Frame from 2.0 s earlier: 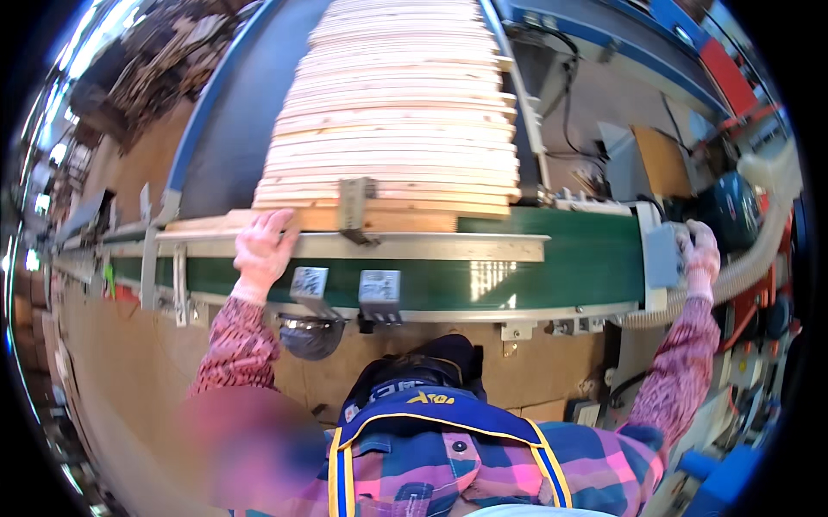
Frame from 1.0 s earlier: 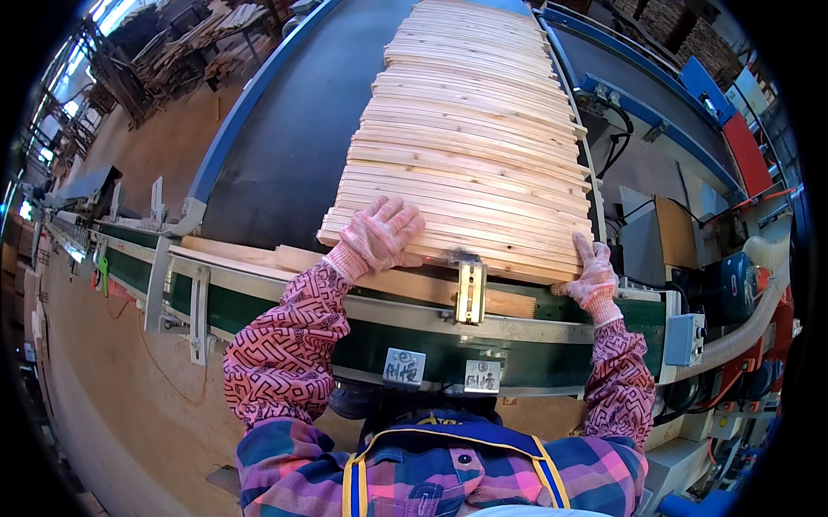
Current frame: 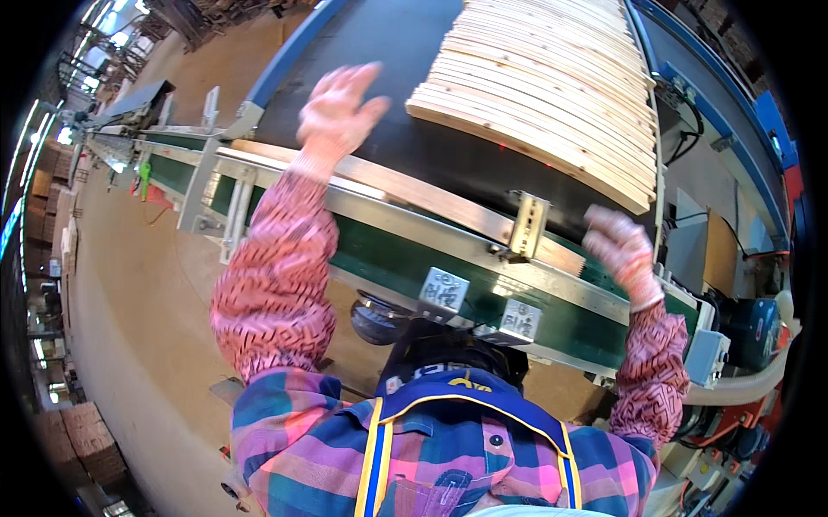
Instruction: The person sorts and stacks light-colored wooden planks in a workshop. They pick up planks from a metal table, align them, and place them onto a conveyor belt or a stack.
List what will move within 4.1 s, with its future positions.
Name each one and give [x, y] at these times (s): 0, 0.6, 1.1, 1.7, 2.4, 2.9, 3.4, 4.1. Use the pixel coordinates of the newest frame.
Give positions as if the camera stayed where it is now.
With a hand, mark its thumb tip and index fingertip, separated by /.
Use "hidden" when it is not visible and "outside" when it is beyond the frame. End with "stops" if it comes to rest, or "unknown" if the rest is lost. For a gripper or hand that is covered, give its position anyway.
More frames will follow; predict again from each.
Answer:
single wooden plank: [459, 211] [427, 194] [504, 156] [520, 156] stops
single wooden plank: [278, 153] [278, 153] [278, 153] [305, 156] [274, 162] [437, 76] [470, 70] [491, 105]
single wooden plank: hidden hidden hidden hidden [316, 176] [303, 160] [287, 158] [280, 160]
left hand: [377, 110]/[370, 74] [398, 196]/[401, 173] [492, 161]/[488, 139] [362, 164]/[360, 161] [285, 283]/[279, 274] [392, 188]/[395, 169] [357, 177]/[369, 166] [407, 126]/[406, 115]
right hand: [588, 241]/[595, 208] [546, 246]/[548, 230] [603, 225]/[599, 197] [595, 169]/[607, 125] [363, 152]/[380, 139] [637, 159]/[642, 142] [632, 159]/[636, 145] [639, 176]/[634, 174]

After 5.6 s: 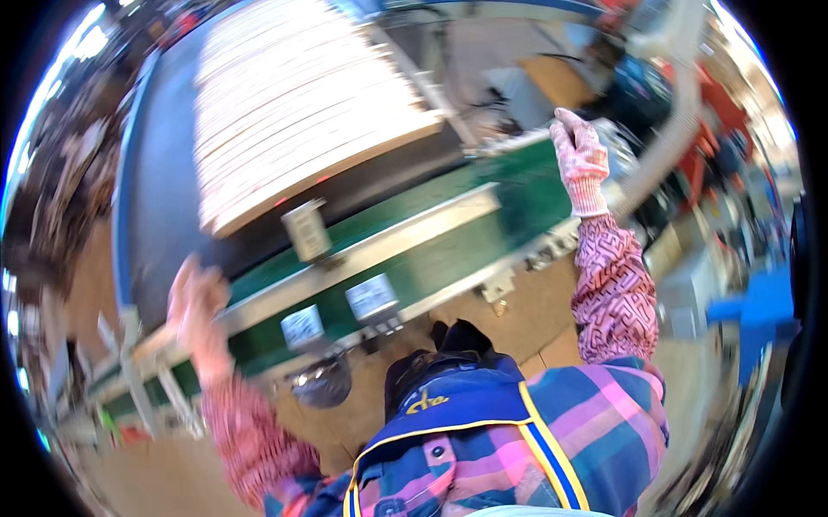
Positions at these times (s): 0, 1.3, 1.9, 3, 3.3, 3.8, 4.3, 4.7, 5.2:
left hand: [197, 279]/[196, 266] [610, 254]/[607, 238] [664, 196]/[664, 185] [632, 56]/[613, 57] [591, 33]/[569, 32] [524, 7]/[501, 10] outside/[424, 5] outside/[393, 7] outside/[391, 10]
right hand: [557, 129]/[565, 114] [624, 134]/[619, 116] [619, 225]/[611, 217] [542, 122]/[535, 125] [518, 92]/[507, 95] outside outside outside outside

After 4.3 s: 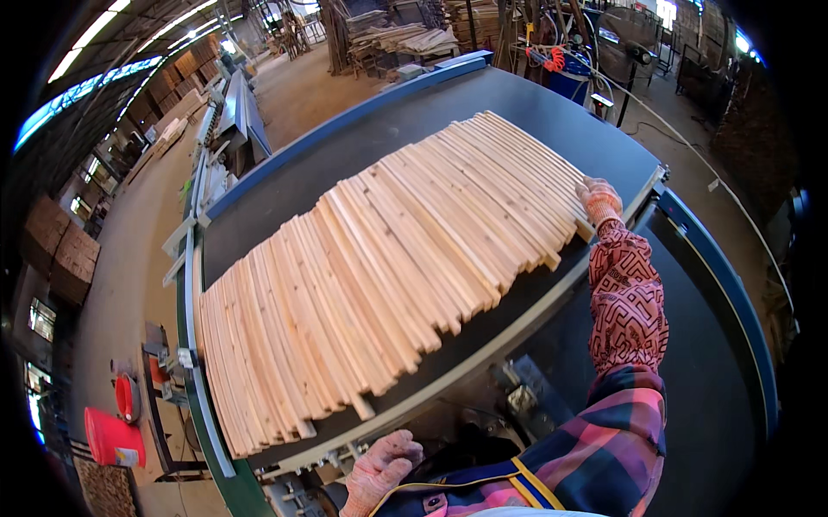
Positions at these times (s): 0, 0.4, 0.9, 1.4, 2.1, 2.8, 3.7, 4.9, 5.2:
long row of wooden planks: [382, 265] [396, 260] [403, 265] [381, 272] [299, 335] [299, 335] hidden hidden hidden
left hand: [405, 466]/[405, 438] [429, 405]/[427, 385] [443, 391]/[439, 378] [435, 434]/[423, 414] outside outside outside unknown
right hand: [581, 185]/[590, 179] [571, 159]/[581, 164] [555, 163]/[569, 162] [544, 145]/[561, 133] outside outside outside outside outside

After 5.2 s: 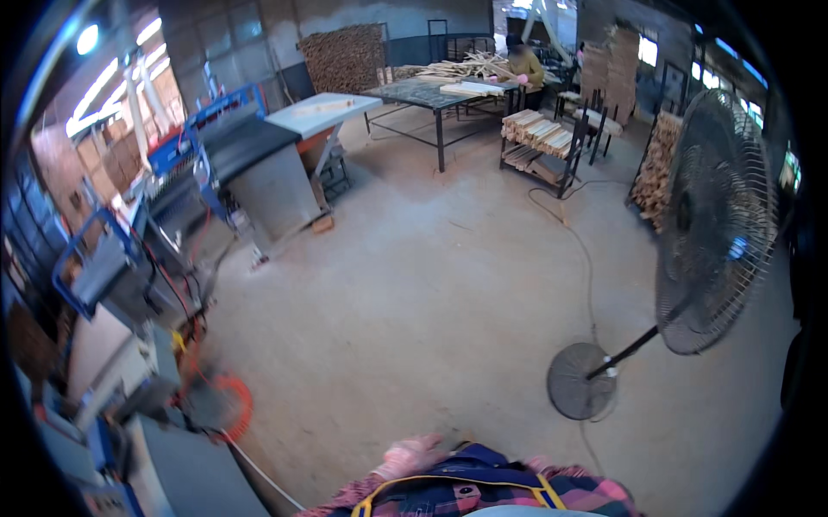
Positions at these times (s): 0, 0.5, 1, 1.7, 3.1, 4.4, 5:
wide bundle of wooden planks: [471, 89] [471, 89] [471, 89] [471, 89] [471, 89] [456, 94] [439, 94]
left hand: [451, 451]/[443, 438] [466, 243]/[460, 245] [499, 161]/[499, 162] [486, 115]/[484, 118] [455, 99]/[448, 100] [451, 100]/[438, 100] [432, 92]/[424, 95]
right hand: [519, 469]/[522, 467] [478, 277]/[478, 282] [526, 229]/[527, 234] [513, 157]/[515, 161] [496, 93]/[497, 91] [479, 96]/[475, 98] [441, 92]/[434, 95]

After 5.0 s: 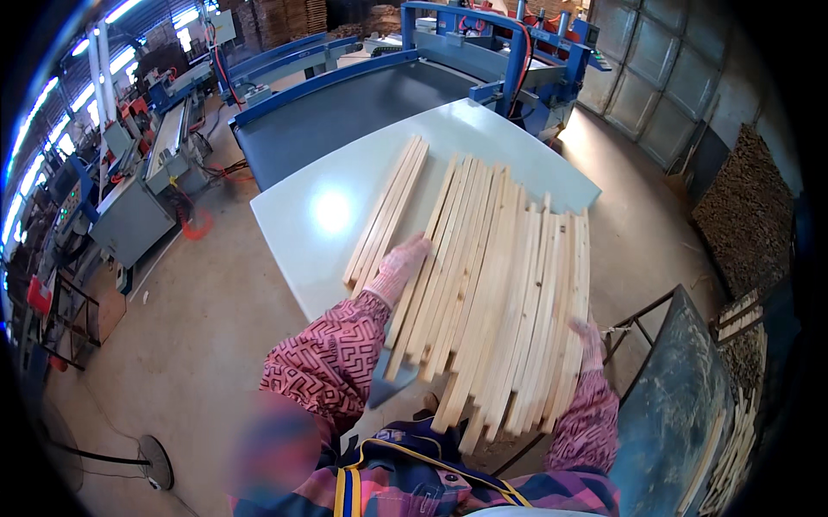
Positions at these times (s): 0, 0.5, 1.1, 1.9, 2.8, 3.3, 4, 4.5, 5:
wide bundle of wooden planks: [494, 295] [493, 255] [519, 237] [533, 249] [488, 234] [487, 220] [489, 192] [497, 194] [508, 205]
small bundle of wooden planks: [387, 211] [417, 219] [472, 183] hidden hidden hidden hidden hidden hidden
single wooden plank: hidden hidden hidden hidden [551, 262] [562, 267] [588, 293] [587, 285] [584, 279]
left hand: [424, 254]/[414, 237] [409, 239]/[383, 223] [461, 220]/[445, 190] [471, 222]/[461, 195] [472, 318]/[501, 296] [438, 294]/[453, 291] [403, 213]/[402, 216] [414, 169]/[407, 154] [461, 158]/[448, 159]
right hand: [582, 313]/[577, 301] [596, 300]/[589, 290] [603, 305]/[599, 302] [556, 293]/[583, 296] [541, 274]/[551, 278] [526, 269]/[533, 271] [553, 308]/[580, 312] [558, 303]/[580, 305] [555, 303]/[580, 304]

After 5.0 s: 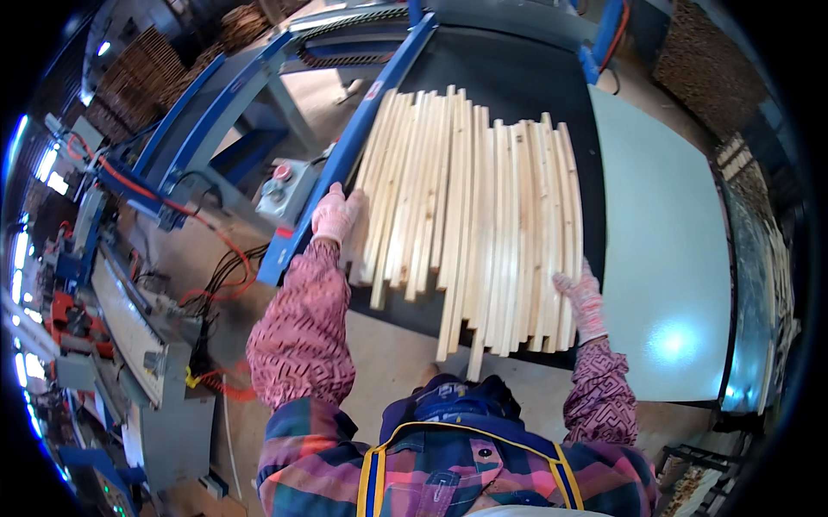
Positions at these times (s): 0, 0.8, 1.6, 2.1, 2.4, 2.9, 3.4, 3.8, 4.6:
wide bundle of wooden planks: [466, 220] [454, 211] [454, 211] [454, 211] [454, 211] [434, 211] [437, 204] [473, 223] [473, 223]
single wooden plank: hidden [405, 185] [381, 157] [364, 156] [361, 160] [356, 159] hidden hidden hidden
left hand: [379, 191]/[362, 193] [423, 218]/[402, 180] [391, 162]/[383, 145] [361, 162]/[354, 147] [341, 217]/[332, 214] [337, 229]/[334, 216] [375, 217]/[363, 194] [498, 364]/[511, 335] [688, 482]/[694, 476]
right hand: [560, 277]/[579, 254] [460, 283]/[476, 236] [575, 235]/[579, 239] [552, 246]/[561, 240] [568, 273]/[575, 259] [571, 263]/[574, 254] [549, 224]/[560, 222] [542, 340]/[558, 314] [679, 449]/[673, 444]

